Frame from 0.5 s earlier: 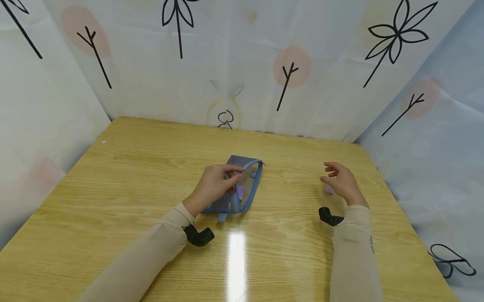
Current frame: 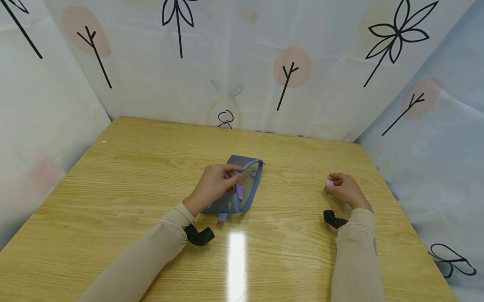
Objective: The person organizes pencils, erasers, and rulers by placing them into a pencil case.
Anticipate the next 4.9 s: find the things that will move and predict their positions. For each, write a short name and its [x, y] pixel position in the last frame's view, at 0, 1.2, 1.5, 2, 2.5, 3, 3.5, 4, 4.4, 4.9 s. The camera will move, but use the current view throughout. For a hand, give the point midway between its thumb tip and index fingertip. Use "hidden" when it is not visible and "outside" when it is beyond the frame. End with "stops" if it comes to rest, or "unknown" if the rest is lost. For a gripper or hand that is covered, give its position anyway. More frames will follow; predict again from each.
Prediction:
small purple eraser: [330, 184] [327, 183] [324, 181] [319, 178] [312, 174] [298, 171] [284, 172] [269, 174] [261, 174] [253, 175]
right hand: [327, 182] [325, 185] [322, 182] [316, 178] [310, 174] [296, 171] [282, 173] [267, 175] [260, 175] [252, 175]

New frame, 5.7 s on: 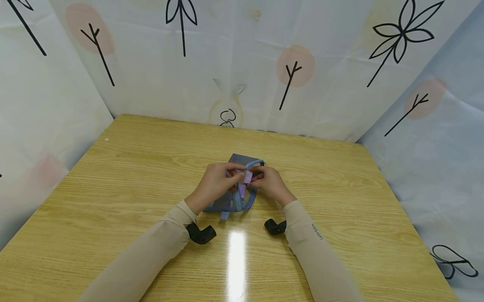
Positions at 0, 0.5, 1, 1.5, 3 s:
left hand: [244, 173] [245, 173] [244, 173] [245, 173] [253, 190]
right hand: [247, 178] [246, 178] [244, 178] [243, 179] [262, 172]

